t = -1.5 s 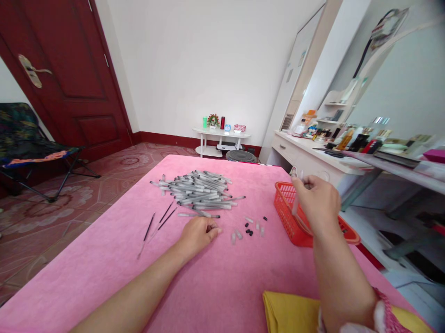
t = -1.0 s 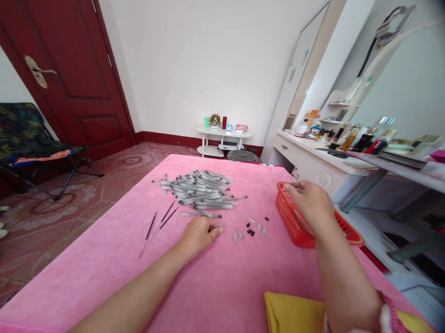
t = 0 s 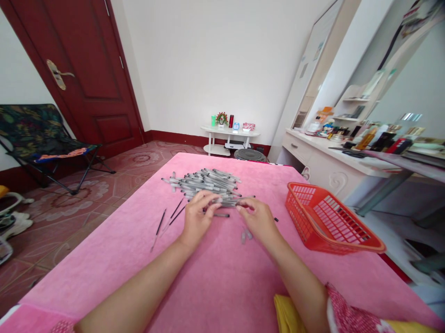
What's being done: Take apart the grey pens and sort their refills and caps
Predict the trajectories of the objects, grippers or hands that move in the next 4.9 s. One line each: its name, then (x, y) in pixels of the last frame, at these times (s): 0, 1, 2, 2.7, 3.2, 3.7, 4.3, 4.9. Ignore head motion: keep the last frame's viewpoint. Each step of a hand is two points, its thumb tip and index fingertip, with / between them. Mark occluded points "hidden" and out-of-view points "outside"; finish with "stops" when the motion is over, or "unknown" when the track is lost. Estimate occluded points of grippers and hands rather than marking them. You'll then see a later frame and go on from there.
grey pen: (225, 205) (212, 210) (213, 203) (214, 203) (219, 207) (212, 203) (235, 223) (224, 204)
left hand: (219, 204)/(222, 199) (223, 207)/(225, 194) (223, 206)/(223, 207) (225, 207)/(225, 208) (222, 204)/(223, 203) (215, 201)/(215, 201) (233, 224)/(235, 232) (217, 203)/(219, 202)
right hand: (239, 207)/(236, 206) (236, 203)/(235, 206) (227, 219)/(222, 218) (224, 217)/(225, 226) (225, 210)/(229, 228) (242, 219)/(246, 222) (245, 201)/(243, 200) (236, 202)/(232, 213)

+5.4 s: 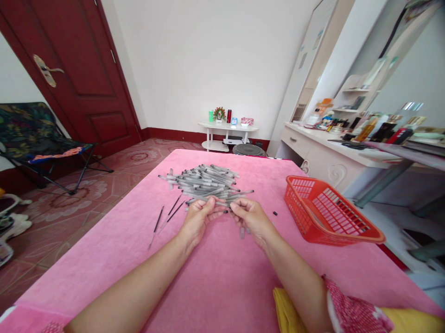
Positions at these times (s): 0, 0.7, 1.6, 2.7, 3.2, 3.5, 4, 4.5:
grey pen: (221, 203) (220, 205) (219, 206) (218, 206) (209, 200) (212, 203) (238, 208) (265, 187)
black pen refill: hidden hidden hidden hidden (223, 215) (223, 225) (223, 239) (186, 196)
small black pen tip: hidden hidden hidden (227, 213) (239, 216) (243, 222) stops
left hand: (215, 200)/(218, 201) (216, 200)/(218, 201) (215, 199)/(217, 202) (215, 199)/(216, 203) (210, 196)/(212, 201) (214, 198)/(218, 205) (232, 217)/(236, 226) (187, 202)/(184, 203)
right hand: (230, 204)/(234, 210) (227, 207)/(230, 214) (227, 213)/(229, 216) (227, 211)/(228, 219) (241, 220)/(242, 218) (242, 213)/(241, 210) (243, 194)/(242, 195) (267, 181)/(266, 182)

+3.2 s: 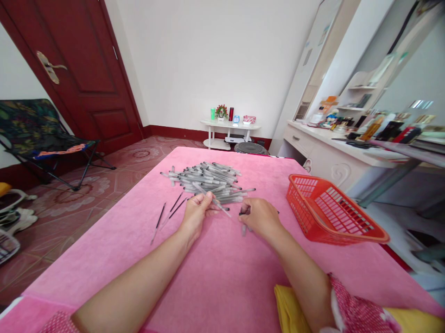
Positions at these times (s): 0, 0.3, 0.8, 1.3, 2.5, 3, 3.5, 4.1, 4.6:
grey pen: (211, 197) (214, 200) (241, 206) (267, 185) (261, 187) (261, 187) (265, 191) (315, 205) hidden
grey pen: hidden hidden (206, 208) (206, 208) (206, 208) (206, 208) (206, 208) (206, 208) (216, 212)
black pen refill: (225, 212) (225, 222) (225, 236) (188, 192) (176, 203) (167, 216) (164, 222) stops
left hand: (212, 193)/(214, 198) (217, 195)/(220, 202) (234, 214)/(238, 223) (189, 199)/(186, 200) (182, 202)/(174, 205) (168, 217)/(167, 216) (182, 200)/(172, 203) (213, 210)/(215, 209) (214, 213)/(217, 212)
right hand: (243, 217)/(244, 215) (244, 211)/(242, 208) (245, 191)/(244, 192) (270, 178)/(268, 180) (263, 180)/(262, 183) (264, 180)/(262, 184) (265, 180)/(264, 176) (304, 189)/(309, 188) (242, 207)/(240, 207)

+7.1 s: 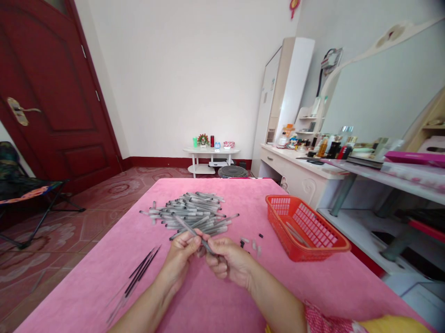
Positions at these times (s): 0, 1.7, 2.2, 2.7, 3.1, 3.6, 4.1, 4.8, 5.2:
grey pen: (195, 235) (200, 235) (213, 256) (205, 234) (200, 238) stops
left hand: (203, 239)/(202, 236) (207, 236)/(210, 238) (214, 251)/(220, 264) (200, 235)/(204, 229) (198, 234)/(202, 233) stops
right hand: (209, 237)/(201, 256) (232, 241)/(234, 241) (223, 223)/(223, 226) (214, 227)/(212, 238) (213, 233)/(214, 247) (213, 236)/(214, 245) (212, 239)/(211, 237) (210, 242)/(212, 241) (214, 244)/(214, 243)

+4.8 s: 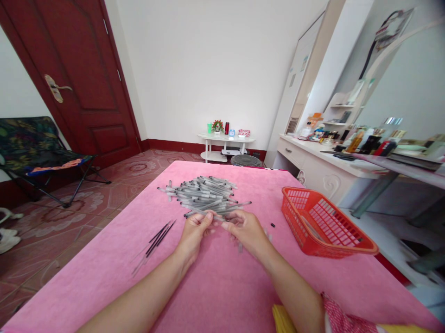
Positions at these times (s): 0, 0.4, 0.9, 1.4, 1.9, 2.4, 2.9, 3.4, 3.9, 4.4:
grey pen: (217, 218) (217, 218) (215, 216) (172, 192) (173, 190) (219, 222) (258, 208) (305, 214) hidden hidden
black pen refill: hidden hidden hidden (208, 230) (174, 250) (174, 250) hidden hidden hidden hidden
small black pen tip: hidden (228, 222) (228, 219) (225, 237) (211, 238) (236, 217) hidden hidden hidden hidden
left hand: (213, 215)/(215, 215) (214, 214)/(215, 215) (211, 212)/(213, 213) (186, 193)/(188, 198) (179, 186)/(183, 189) (228, 224)/(217, 235) (221, 246)/(205, 254) (179, 236)/(173, 243) (206, 222)/(208, 219) (208, 215)/(212, 216)
right hand: (224, 223)/(225, 223) (227, 225)/(227, 225) (227, 217)/(231, 218) (225, 242)/(227, 237) (209, 241)/(213, 239) (236, 218)/(234, 218) (257, 197)/(258, 197) (304, 206)/(307, 209) (260, 204)/(260, 205) (242, 221)/(240, 224)

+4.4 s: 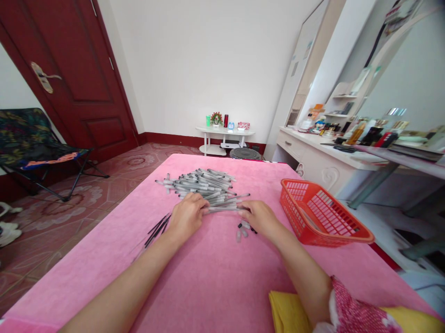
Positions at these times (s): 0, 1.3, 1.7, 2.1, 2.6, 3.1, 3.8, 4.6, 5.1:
grey pen: (221, 209) (210, 207) (210, 209) (196, 201) (217, 214) (221, 228) (219, 209) (214, 209) (214, 208)
left hand: (206, 207)/(210, 208) (215, 205)/(213, 205) (211, 205)/(210, 202) (202, 198)/(201, 201) (220, 214)/(223, 215) (220, 220)/(227, 231) (213, 207)/(215, 204) (210, 206)/(212, 203) (208, 205)/(210, 201)
right hand: (240, 212)/(238, 215) (221, 219)/(223, 220) (221, 209)/(217, 228) (228, 216)/(230, 218) (247, 217)/(251, 220) (234, 203)/(233, 205) (227, 203)/(226, 219) (222, 211)/(222, 219) (222, 211)/(224, 219)

